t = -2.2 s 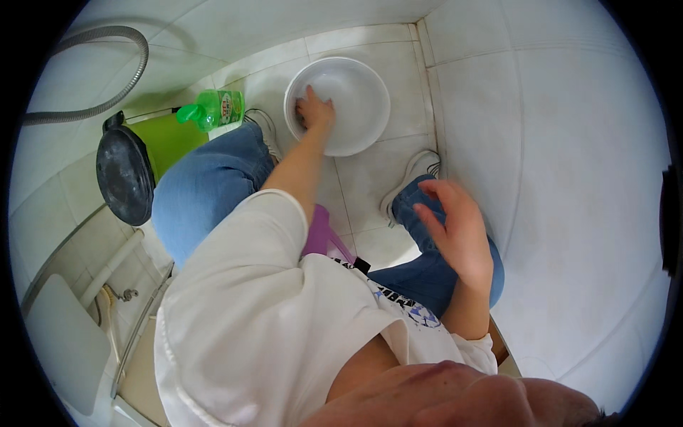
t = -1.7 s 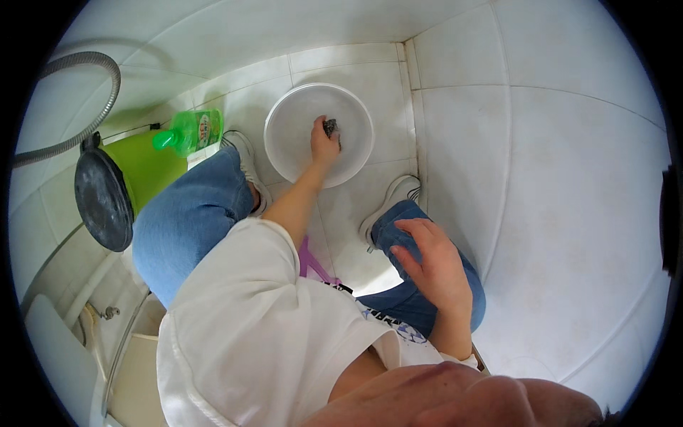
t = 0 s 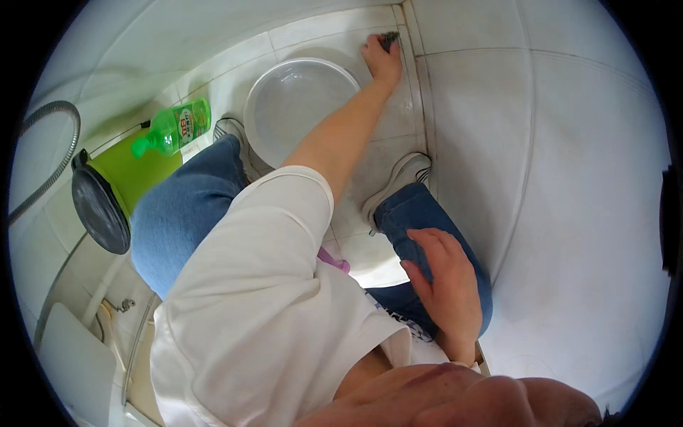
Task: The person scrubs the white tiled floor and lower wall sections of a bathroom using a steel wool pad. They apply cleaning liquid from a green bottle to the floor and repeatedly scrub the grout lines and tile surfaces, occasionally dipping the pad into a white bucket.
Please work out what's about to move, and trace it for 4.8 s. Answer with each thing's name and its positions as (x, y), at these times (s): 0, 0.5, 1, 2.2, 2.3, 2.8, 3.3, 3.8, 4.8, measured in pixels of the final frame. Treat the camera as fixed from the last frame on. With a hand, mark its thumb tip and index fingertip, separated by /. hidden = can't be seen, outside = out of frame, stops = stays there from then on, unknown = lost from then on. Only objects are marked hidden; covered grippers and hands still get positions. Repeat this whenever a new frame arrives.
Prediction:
steel wool pad: (388, 41) (421, 127) (404, 44) (395, 168) (381, 182) (388, 166) (379, 165) (526, 231) (488, 301)
left hand: (397, 47)/(380, 36) (407, 138)/(418, 126) (403, 56)/(402, 49) (387, 172)/(391, 163) (373, 180)/(379, 172) (375, 162)/(392, 142) (340, 178)/(391, 139) (364, 184)/(391, 128) (333, 198)/(355, 161)
right hand: (410, 266)/(418, 235) (408, 266)/(416, 234) (418, 271)/(426, 238) (402, 257)/(411, 236) (403, 253)/(410, 233) (407, 195)/(418, 168) (352, 193)/(397, 133) (500, 234)/(548, 214) (495, 303)/(497, 300)

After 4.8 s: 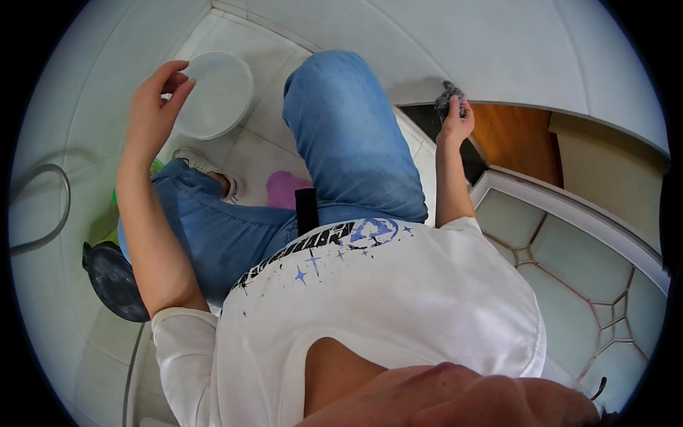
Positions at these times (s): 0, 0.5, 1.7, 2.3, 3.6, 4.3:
steel wool pad: (449, 101) (414, 61) (446, 100) (441, 91) (399, 49) (372, 35)
left hand: (188, 83)/(187, 65) (166, 101)/(163, 86) (178, 106)/(176, 93) (180, 107)/(178, 94) (183, 119)/(178, 105) (182, 123)/(178, 107)
right hand: (453, 95)/(457, 96) (425, 56)/(424, 62) (454, 93)/(454, 95) (448, 84)/(448, 89) (406, 41)/(402, 41) (379, 32)/(377, 34)

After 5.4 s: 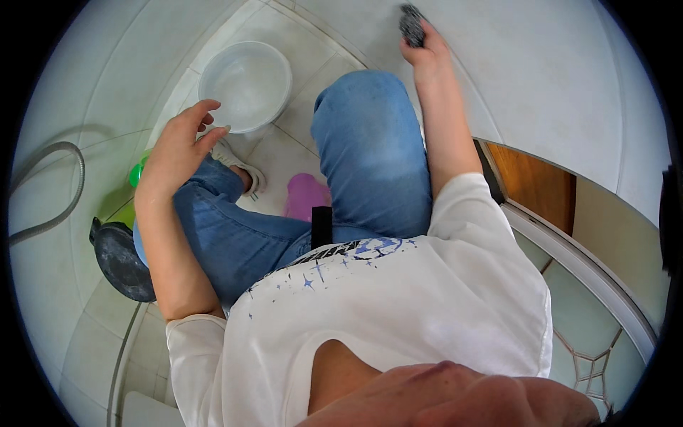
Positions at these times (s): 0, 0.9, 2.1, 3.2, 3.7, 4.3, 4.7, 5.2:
steel wool pad: (412, 27) outside outside (360, 19) (388, 11) (388, 5) outside (384, 1)
left hand: (220, 129)/(216, 105) (211, 130)/(207, 102) (215, 133)/(210, 104) (345, 5)/(355, 9) (392, 7)/outside outside outside outside
right hand: (404, 26)/(407, 23) outside outside (352, 15)/(359, 3) (414, 30)/(414, 23) (394, 38)/(396, 32) (386, 42)/(387, 35) (379, 46)/(378, 39)

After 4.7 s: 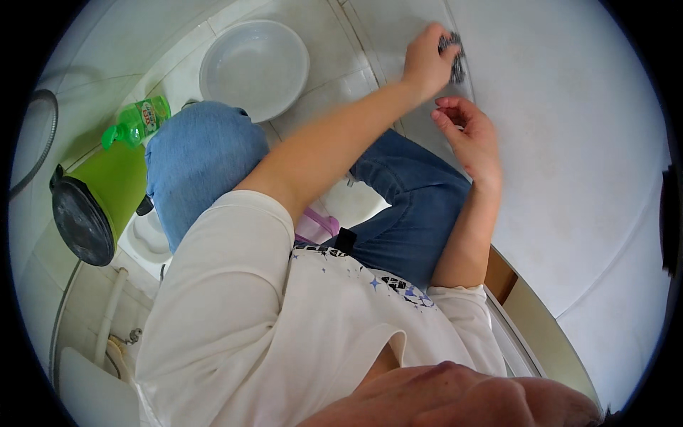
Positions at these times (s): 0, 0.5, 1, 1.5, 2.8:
steel wool pad: (452, 57) (454, 65) (451, 51) (444, 28) (448, 49)
left hand: (458, 49)/(445, 40) (459, 57)/(446, 45) (454, 41)/(442, 31) (448, 17)/(433, 9) (453, 43)/(440, 34)
right hand: (435, 115)/(439, 106) (426, 114)/(428, 104) (417, 115)/(420, 105) (406, 114)/(410, 104) (415, 138)/(421, 131)

